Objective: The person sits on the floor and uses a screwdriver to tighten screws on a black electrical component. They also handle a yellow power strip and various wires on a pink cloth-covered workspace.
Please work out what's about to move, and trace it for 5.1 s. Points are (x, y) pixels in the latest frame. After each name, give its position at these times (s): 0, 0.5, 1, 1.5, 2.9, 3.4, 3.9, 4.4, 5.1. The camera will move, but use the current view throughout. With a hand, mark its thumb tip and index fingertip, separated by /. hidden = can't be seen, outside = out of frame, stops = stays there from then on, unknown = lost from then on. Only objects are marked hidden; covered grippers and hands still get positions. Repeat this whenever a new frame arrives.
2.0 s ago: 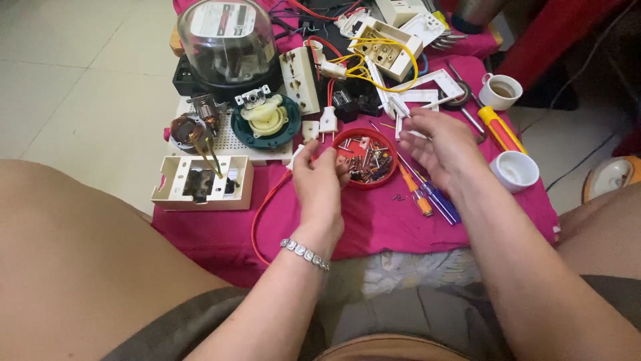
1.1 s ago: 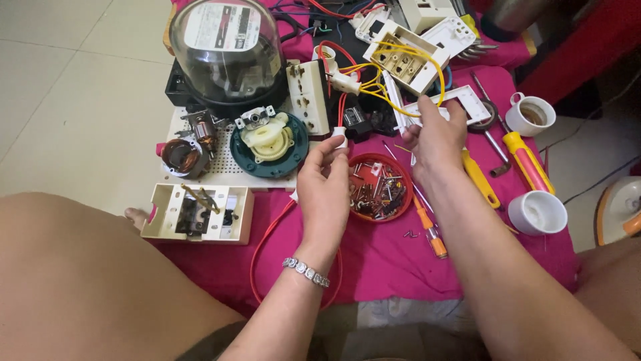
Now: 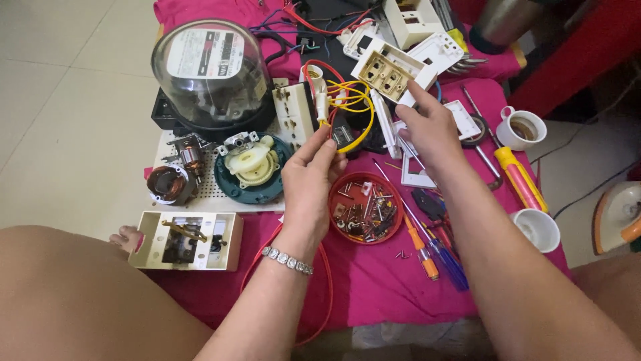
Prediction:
yellow power strip cover: (386, 76) (397, 82) (449, 110) (444, 108) (470, 115) (339, 160) (318, 170) (322, 181) (323, 183)
cream plastic socket box: (394, 72) (403, 83) (452, 114) (444, 119) (442, 144) (442, 144) (440, 137) (433, 132) (449, 110)
yellow wire pair: (354, 118) (354, 135) (352, 134) (350, 140) stops
left hand: (331, 145)/(324, 131) (340, 151)/(328, 137) (345, 161)/(325, 141) (351, 173)/(337, 144) (354, 183)/(354, 154) (320, 155)/(306, 150) (309, 163)/(298, 158) (321, 176)/(310, 169) (320, 177)/(310, 171)
right hand: (398, 108)/(411, 83) (417, 105)/(427, 82) (482, 141)/(481, 115) (473, 145)/(472, 119) (470, 107)/(532, 66) (346, 207)/(379, 152) (459, 155)/(475, 162) (452, 145)/(462, 157) (469, 141)/(482, 136)

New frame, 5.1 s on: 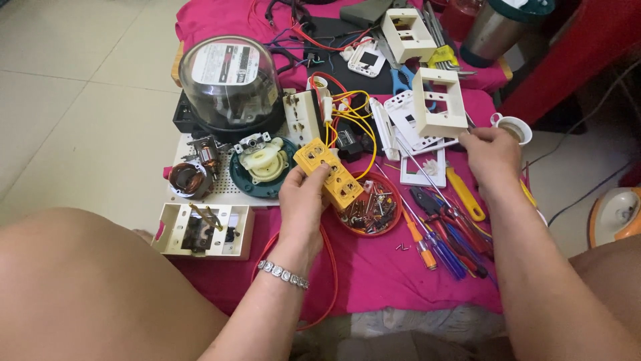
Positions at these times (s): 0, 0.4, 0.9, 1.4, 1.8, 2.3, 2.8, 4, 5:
yellow power strip cover: (329, 173) (329, 174) (326, 174) (325, 174) (326, 174) (326, 175) (328, 177) (325, 179) (360, 245)
yellow wire pair: (358, 130) (358, 130) (358, 130) (358, 130) (358, 130) (358, 130) (358, 130) (384, 178) (395, 204)
black electrical socket base: hidden hidden hidden hidden hidden hidden hidden (378, 166) (376, 322)
white rounded cover plate: (385, 129) (385, 129) (375, 125) (392, 118) (399, 176) stops
left hand: (327, 164)/(318, 162) (328, 165)/(318, 163) (326, 165)/(316, 163) (324, 166)/(318, 164) (324, 167)/(318, 164) (324, 168)/(318, 165) (325, 169)/(318, 166) (324, 169)/(315, 166) (367, 227)/(364, 222)
right hand: (461, 138)/(473, 134) (455, 135)/(478, 130) (371, 154)/(393, 123) (409, 137)/(420, 136) (382, 148)/(383, 142) (387, 141)/(384, 137) (377, 148)/(379, 141) (409, 170)/(412, 161) (392, 221)/(399, 206)

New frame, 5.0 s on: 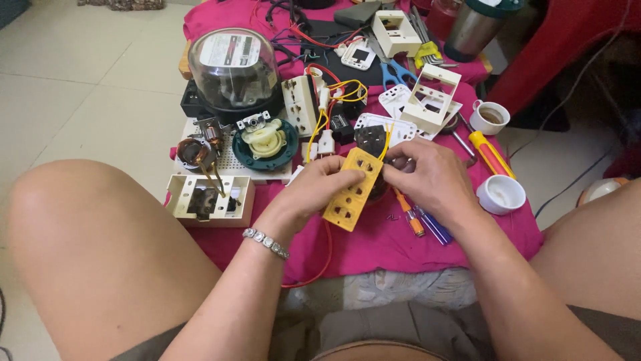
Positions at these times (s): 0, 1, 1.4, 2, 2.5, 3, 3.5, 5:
yellow power strip cover: (353, 189) (330, 167) (347, 192) (327, 207) (327, 217) stops
yellow wire pair: (384, 150) (317, 131) (384, 161) (341, 163) (343, 167) (364, 159) (348, 167) (351, 172)
left hand: (359, 174)/(357, 176) (333, 153)/(333, 152) (347, 192)/(352, 183) (332, 213)/(339, 199) (327, 220)/(336, 201) (356, 167)/(354, 153) (349, 153)/(350, 150) (351, 182)/(354, 178)
right hand: (382, 172)/(388, 160) (379, 181)/(378, 170) (392, 143)/(387, 144) (404, 140)/(402, 146) (412, 136)/(406, 139) (376, 146)/(379, 146) (372, 149)/(371, 147) (365, 165)/(364, 160)

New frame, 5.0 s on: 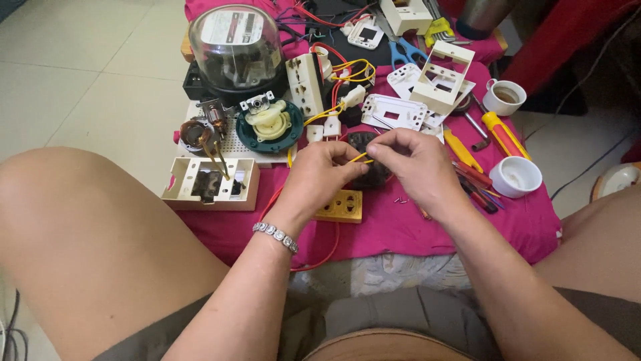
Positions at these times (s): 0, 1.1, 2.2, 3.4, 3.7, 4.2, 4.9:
yellow wire pair: (358, 158) (341, 198) stops
black electrical socket base: (367, 160) (363, 157) (333, 119) (332, 120) (332, 119) (333, 118) (336, 115)
long red-handled screwdriver: (456, 168) (456, 168) (428, 123) (428, 185) stops
left hand: (357, 170)/(360, 166) (361, 163)/(345, 143) (338, 122)/(332, 111) (329, 129)/(316, 120) (331, 130)/(318, 119) (334, 131)/(319, 117) (329, 136)/(320, 112)
right hand: (371, 153)/(371, 147) (374, 177)/(384, 175) (439, 137)/(440, 133) (411, 198)/(398, 175) (412, 199)/(398, 176) (411, 196)/(398, 173) (411, 183)/(391, 174)

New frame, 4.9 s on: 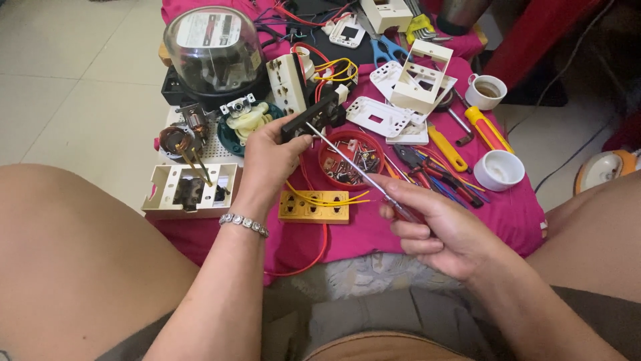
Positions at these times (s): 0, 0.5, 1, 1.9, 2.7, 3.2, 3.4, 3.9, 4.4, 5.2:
black electrical socket base: (314, 118) (315, 123) (309, 118) (312, 119) (331, 130) (335, 130) (337, 131) (339, 134) (345, 135) (350, 139)
long red-handled screwdriver: (382, 192) (385, 190) (386, 187) (390, 190) (392, 201) (395, 199) (395, 200) (396, 203) (398, 207) (411, 203)
left hand: (308, 140)/(297, 116) (311, 144)/(302, 119) (305, 139)/(296, 115) (309, 137)/(298, 111) (325, 150)/(326, 121) (329, 152)/(331, 122) (329, 152)/(331, 121) (332, 153)/(334, 123) (338, 157)/(341, 126) (344, 159)/(349, 127)
right hand: (389, 184)/(371, 175) (388, 197)/(379, 177) (391, 200)/(383, 184) (393, 203)/(385, 189) (393, 200)/(381, 207) (394, 201)/(388, 199) (391, 197)/(386, 192) (394, 195)/(382, 191) (389, 200)/(384, 196) (395, 195)/(394, 181)

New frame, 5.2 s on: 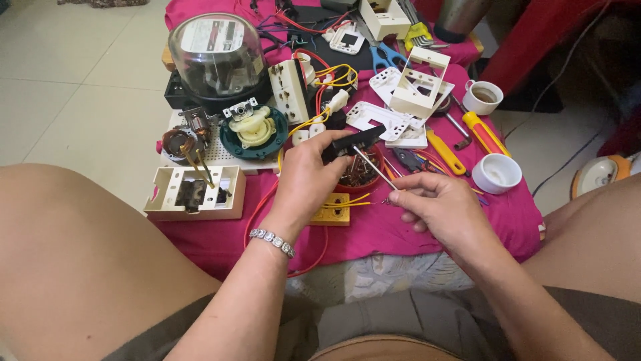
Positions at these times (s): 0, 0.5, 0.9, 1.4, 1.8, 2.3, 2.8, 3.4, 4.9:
black electrical socket base: (354, 142) (355, 142) (355, 137) (299, 117) (290, 111) (298, 112) (300, 111) (316, 115) (324, 121)
long red-handled screwdriver: (413, 206) (403, 203) (388, 202) (383, 185) (387, 196) (385, 192) (384, 193) (386, 201) (394, 211)
left hand: (348, 162)/(352, 130) (347, 145)/(352, 134) (339, 130)/(343, 131) (293, 122)/(282, 102) (282, 120)/(264, 100) (282, 121)/(277, 118) (287, 122)/(277, 112) (307, 129)/(302, 106) (318, 133)/(317, 110)
right hand: (397, 197)/(396, 184) (391, 189)/(387, 179) (380, 208)/(378, 187) (385, 194)/(376, 169) (383, 213)/(377, 180) (383, 202)/(378, 180) (382, 198)/(374, 178) (387, 192)/(373, 181) (387, 224)/(384, 207)

